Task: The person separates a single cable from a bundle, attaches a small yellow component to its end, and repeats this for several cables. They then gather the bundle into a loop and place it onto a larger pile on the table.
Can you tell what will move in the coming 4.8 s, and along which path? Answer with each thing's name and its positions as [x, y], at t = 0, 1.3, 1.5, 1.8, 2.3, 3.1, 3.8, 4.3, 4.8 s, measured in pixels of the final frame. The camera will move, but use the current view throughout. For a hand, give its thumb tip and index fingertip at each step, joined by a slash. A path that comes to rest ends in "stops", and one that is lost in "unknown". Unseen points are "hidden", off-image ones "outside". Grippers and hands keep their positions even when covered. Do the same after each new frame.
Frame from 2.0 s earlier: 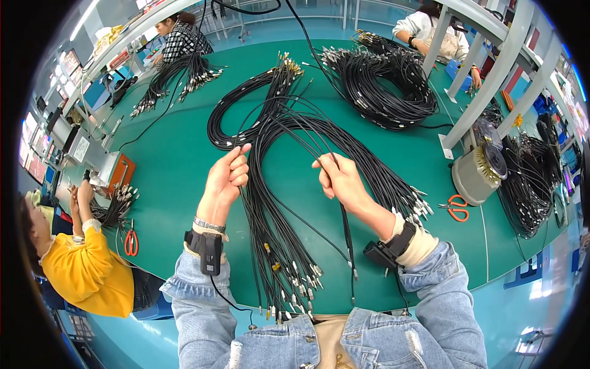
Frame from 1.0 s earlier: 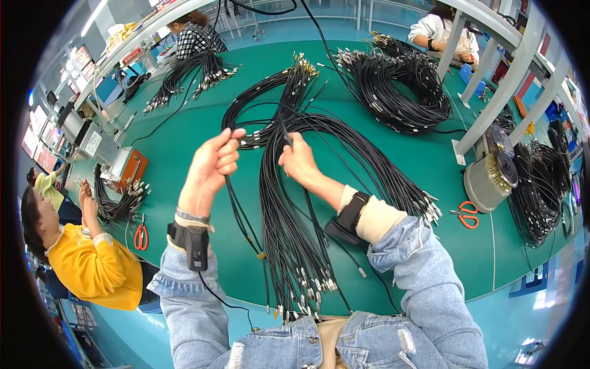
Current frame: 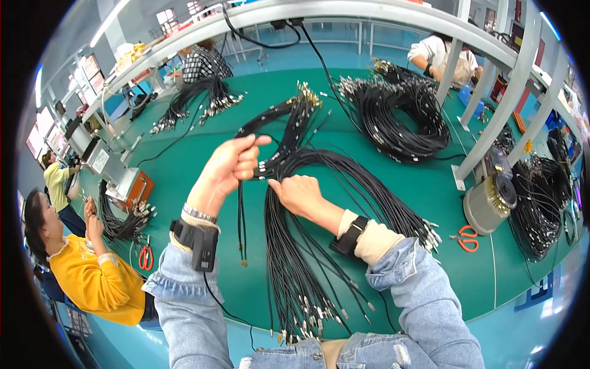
large bundle of black cables with silver tips: [306, 158] [304, 158] [308, 157] [309, 158] [316, 154] [317, 159] [320, 159] [319, 157] [311, 154]
three black cables with yellow tips: [281, 125] [289, 111] [292, 112] [276, 88] [266, 85] [255, 89] [215, 49] [139, 45] hidden
left hand: [251, 137]/[265, 142] [242, 103]/[243, 108] [243, 91]/[250, 98] [182, 51]/[190, 54] [186, 46]/[193, 52] [162, 53]/[151, 55] unknown
right hand: [276, 190]/[288, 188] [277, 186]/[277, 177] [278, 185]/[280, 176] [294, 195]/[298, 189] [301, 176]/[291, 162] [344, 157]/[342, 155] [364, 158]/[360, 152] [364, 160]/[357, 137] [338, 121]/[342, 117]

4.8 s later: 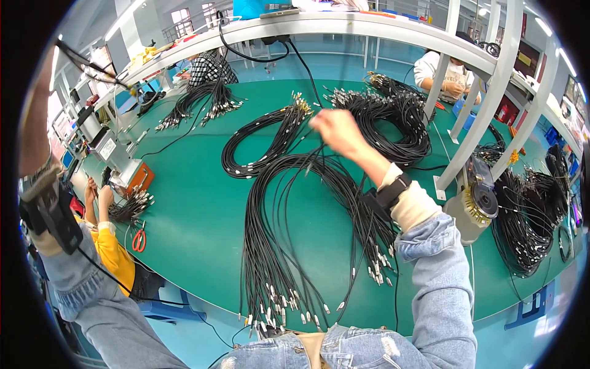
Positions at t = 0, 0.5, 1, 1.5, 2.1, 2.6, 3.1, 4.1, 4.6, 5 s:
large bundle of black cables with silver tips: [304, 162] [304, 162] [304, 162] [304, 162] [304, 162] [304, 162] [284, 162] stops
three black cables with yellow tips: [78, 60] [345, 17] [193, 43] [199, 156] [229, 148] [201, 173] stops
right hand: [311, 127]/[317, 124] [346, 74]/[349, 79] [307, 58]/[306, 56] [283, 118]/[270, 114] [328, 219]/[320, 209] [315, 269]/[310, 261] [278, 306]/[267, 300] [285, 306]/[283, 301] [282, 302]/[290, 294] [280, 294]/[290, 288]

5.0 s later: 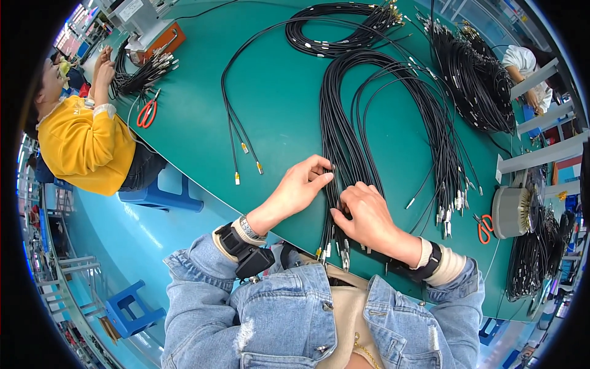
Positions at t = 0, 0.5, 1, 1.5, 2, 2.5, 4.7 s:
single black cable with yellow tip: hidden hidden [315, 152] [326, 148] [343, 155] [349, 144] hidden
left hand: [331, 177]/[329, 168] [329, 181]/[323, 159] [319, 173]/[314, 164] [334, 163]/[332, 161] [348, 173]/[347, 166] [350, 163]/[354, 165] [104, 24]/[109, 28]
right hand: [333, 214]/[347, 208] [331, 213]/[344, 209] [379, 182]/[380, 190] [351, 183]/[370, 146] [358, 168]/[376, 137] [374, 162]/[381, 149] unknown

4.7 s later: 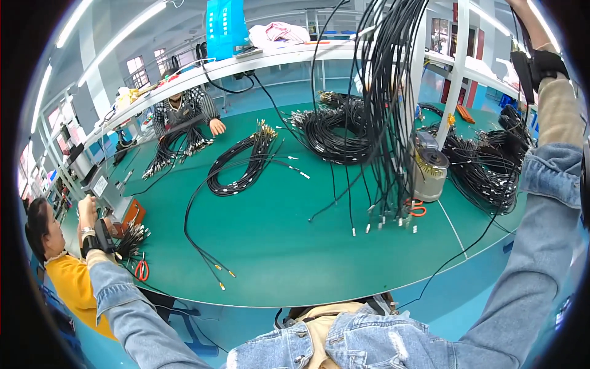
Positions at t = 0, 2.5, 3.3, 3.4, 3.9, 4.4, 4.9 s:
large bundle of black cables with silver tips: hidden [277, 83] [301, 198] [301, 198] [310, 178] [305, 175] [308, 184]
single black cable with yellow tip: hidden [229, 180] [229, 180] [229, 180] [241, 197] [225, 191] [214, 148]
left hand: [87, 191]/[91, 196] [189, 131]/[185, 129] [289, 140]/[284, 130] [280, 159]/[275, 148] [257, 202]/[250, 199] [217, 196]/[213, 202] [173, 162]/[179, 165]

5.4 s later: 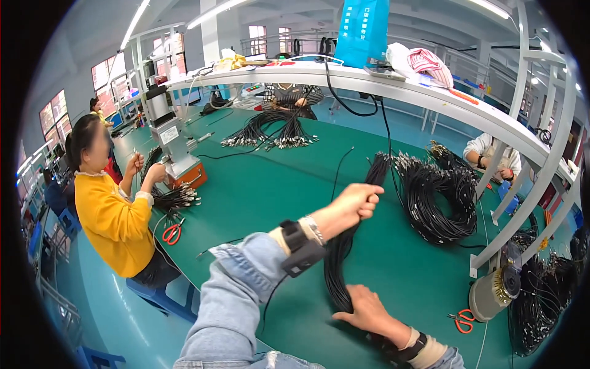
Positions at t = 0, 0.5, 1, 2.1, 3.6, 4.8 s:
large bundle of black cables with silver tips: [336, 258] [349, 262] [349, 262] [349, 262] [336, 254] [341, 248]
single black cable with yellow tip: [369, 196] [396, 254] [371, 219] [329, 258] [350, 270] [310, 307]
left hand: [376, 190]/[382, 191] [400, 230]/[398, 239] [358, 235]/[364, 248] [335, 294]/[328, 294] [372, 192]/[367, 187] [375, 198]/[389, 195]
right hand: [344, 307]/[351, 286] [390, 263]/[380, 265] [371, 249]/[348, 253] [409, 311]/[403, 306] [479, 340]/[471, 346] [380, 207]/[367, 184]

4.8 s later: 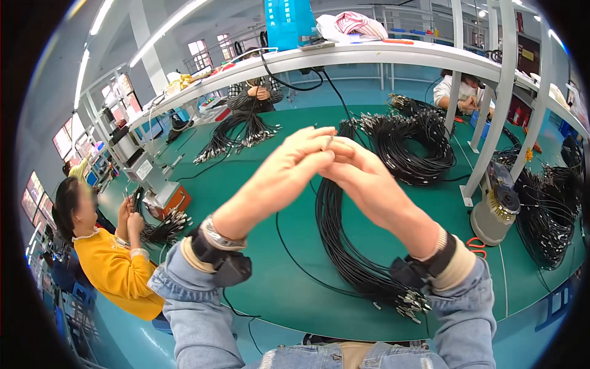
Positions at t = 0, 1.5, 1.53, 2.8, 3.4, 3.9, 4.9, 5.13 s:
single black cable with yellow tip: [300, 266] [335, 235] [336, 232] [307, 234] [320, 230] [321, 228] [329, 222] [330, 220]
left hand: [323, 152]/[337, 148] [211, 125]/[219, 128] [219, 127]/[227, 130] [333, 259]/[335, 254] [396, 268]/[397, 263] [395, 268]/[395, 264] [404, 272]/[404, 267] [404, 272]/[404, 267]
right hand: [330, 159]/[315, 145] [471, 294]/[471, 305] [470, 301]/[470, 311] [403, 269]/[400, 273] [415, 264]/[411, 268] [414, 262]/[411, 270] [413, 262]/[414, 274] [412, 262]/[412, 275]

